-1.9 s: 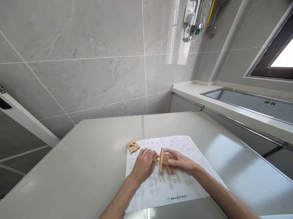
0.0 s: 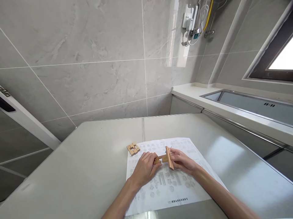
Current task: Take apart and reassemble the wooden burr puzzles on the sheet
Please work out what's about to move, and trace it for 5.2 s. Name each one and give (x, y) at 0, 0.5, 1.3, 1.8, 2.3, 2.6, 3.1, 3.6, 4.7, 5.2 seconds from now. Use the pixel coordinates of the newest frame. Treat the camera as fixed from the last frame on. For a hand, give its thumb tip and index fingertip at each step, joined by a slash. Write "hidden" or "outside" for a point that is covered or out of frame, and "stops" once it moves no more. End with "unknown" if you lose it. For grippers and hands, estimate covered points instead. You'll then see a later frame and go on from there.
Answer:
brown wooden slat with oval slot: (169, 158) (169, 158) (172, 158) (173, 157) (178, 147) (173, 150) (173, 149) (168, 157) (160, 165) (157, 165)
brown wooden slat with side notch: (162, 158) (162, 159) (163, 159) (164, 158) (163, 157) (162, 162) (161, 164) (156, 158) stops
left hand: (159, 162)/(159, 161) (160, 163)/(159, 161) (162, 164)/(160, 162) (163, 163)/(160, 160) (161, 163)/(158, 159) (162, 167)/(159, 162) (161, 170)/(161, 165) (154, 161)/(155, 162) (161, 165)/(156, 156) (158, 168)/(161, 157)
right hand: (169, 157)/(169, 157) (170, 158)/(170, 157) (170, 155)/(171, 157) (171, 154)/(172, 155) (177, 146)/(175, 145) (173, 148)/(170, 145) (172, 148)/(170, 141) (169, 157)/(167, 150) (165, 156)/(165, 157) (164, 161)/(160, 158)

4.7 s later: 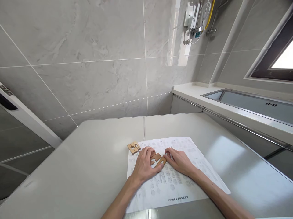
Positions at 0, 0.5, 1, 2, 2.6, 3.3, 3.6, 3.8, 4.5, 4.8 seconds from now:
brown wooden slat with oval slot: (161, 163) (157, 164) (153, 163) hidden (139, 168) stops
brown wooden slat with side notch: (155, 158) (155, 158) (151, 158) (143, 154) (139, 154) stops
left hand: (162, 164)/(157, 154) (158, 166)/(162, 156) (154, 168)/(158, 159) (147, 156)/(148, 146) (123, 140)/(122, 140) (127, 139)/(126, 139) (127, 140)/(126, 140) (127, 141)/(127, 141) (125, 143)/(128, 141) (125, 143)/(127, 141)

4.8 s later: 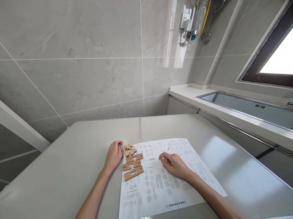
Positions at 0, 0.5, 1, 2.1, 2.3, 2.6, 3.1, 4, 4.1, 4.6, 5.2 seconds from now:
pale notched wooden bar: (126, 151) (126, 151) (126, 151) (126, 150) (126, 150) (124, 149) (125, 149) (142, 150) (152, 154) (160, 157) (160, 155)
pale notched wooden bar: (130, 150) (130, 150) (130, 150) (129, 148) (128, 149) (128, 148) (128, 148) (146, 149) (156, 153) (165, 157) (172, 152)
pale notched wooden bar: (133, 148) (133, 148) (133, 148) (132, 147) (132, 148) (131, 147) (131, 147) (149, 148) (160, 152) (168, 157) (174, 148)
left hand: (120, 146)/(123, 144) (119, 146)/(123, 144) (121, 145)/(123, 144) (134, 151)/(129, 144) (133, 152)/(128, 144) (132, 152)/(127, 142) (132, 152)/(129, 141) (150, 154)/(145, 141) (161, 160)/(157, 145) (170, 166)/(162, 147) (168, 163)/(163, 149)
right hand: (163, 160)/(160, 162) (163, 160)/(160, 162) (163, 160)/(160, 163) (163, 160)/(160, 163) (163, 161)/(160, 164) (163, 161)/(160, 164) (163, 161)/(160, 164) (163, 153)/(159, 152) (166, 148)/(158, 149) (166, 150)/(159, 152) (169, 144)/(168, 147)

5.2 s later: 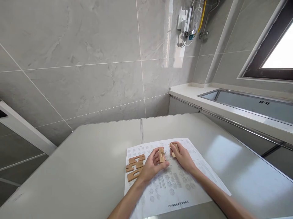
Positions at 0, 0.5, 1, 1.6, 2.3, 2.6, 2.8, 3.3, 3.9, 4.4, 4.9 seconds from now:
pale notched wooden bar: (173, 152) (171, 155) (169, 160) stops
pale notched wooden bar: (175, 148) (175, 146) (175, 145) (170, 143) (162, 155) (164, 153) (163, 152) (163, 153) (163, 154) (167, 152) (168, 148)
left hand: (169, 163)/(164, 149) (161, 154)/(165, 155) (160, 157)/(163, 153) (163, 155)/(168, 156) (166, 158)/(160, 148) (168, 159)/(166, 154) (167, 158)/(166, 158) (166, 158)/(165, 159) (165, 158)/(167, 159) (167, 159)/(165, 162) (163, 155)/(160, 163)
right hand: (170, 144)/(169, 147) (167, 153)/(167, 154) (172, 142)/(171, 147) (173, 143)/(167, 146) (166, 154)/(167, 155) (166, 154)/(166, 152) (165, 154)/(166, 152) (165, 154)/(169, 155) (165, 155)/(168, 159) (170, 151)/(173, 162) (172, 149)/(169, 156)

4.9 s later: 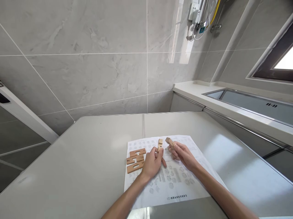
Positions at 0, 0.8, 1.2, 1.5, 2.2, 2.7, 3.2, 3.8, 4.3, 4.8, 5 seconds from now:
pale notched wooden bar: (160, 145) (163, 155) (162, 153) stops
pale notched wooden bar: (175, 153) (175, 153) (173, 162) (175, 157) (169, 155) (163, 155) (161, 154) (161, 152) (163, 153) stops
pale notched wooden bar: (170, 143) (164, 145) (165, 144) (172, 138) (173, 141) (169, 144) (165, 146) (164, 155) (164, 154) (164, 154) (166, 156)
left hand: (164, 150)/(161, 157) (170, 165)/(165, 173) (174, 168)/(167, 171) (176, 165)/(167, 170) (167, 152)/(174, 159) (165, 152)/(171, 155) (171, 155)/(164, 145) (173, 161)/(166, 148) (167, 155)/(167, 147) (166, 153)/(168, 149) (165, 152)/(169, 151)
right hand: (174, 144)/(170, 151) (167, 145)/(165, 150) (168, 144)/(167, 149) (175, 139)/(172, 145) (175, 142)/(170, 146) (172, 146)/(167, 147) (170, 146)/(167, 147) (167, 150)/(169, 153) (168, 148)/(169, 152) (168, 149)/(168, 151) (166, 150)/(166, 155)

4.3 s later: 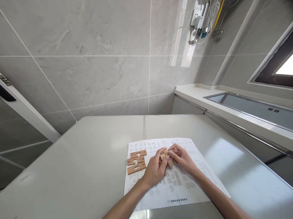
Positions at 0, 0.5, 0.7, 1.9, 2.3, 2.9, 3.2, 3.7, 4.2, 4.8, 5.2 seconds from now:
pale notched wooden bar: (170, 163) (170, 163) (170, 163) (170, 163) (170, 163) (170, 163) (167, 160) (167, 158) (166, 148) stops
pale notched wooden bar: (166, 154) (166, 153) (166, 154) (169, 161) (169, 162) (156, 147) (156, 147) (157, 147) (161, 150) (162, 152) (162, 152)
pale notched wooden bar: (165, 156) (164, 156) (167, 158) (166, 155) (166, 155) (154, 144) (154, 145) (155, 144) (157, 146) stops
left hand: (168, 157)/(168, 150) (167, 155)/(169, 151) (166, 154)/(170, 153) (177, 169)/(169, 150) (176, 170)/(170, 152) (164, 151)/(154, 141) (164, 152)/(154, 141) (164, 151)/(154, 141) (168, 154)/(158, 143) stops
right hand: (169, 150)/(170, 154) (169, 151)/(169, 153) (167, 152)/(167, 157) (168, 149)/(171, 157) (168, 149)/(170, 157) (167, 150)/(168, 154) (164, 162)/(168, 162) (164, 157)/(168, 162) (166, 152)/(165, 151) (165, 154)/(164, 154) (169, 148)/(164, 155)

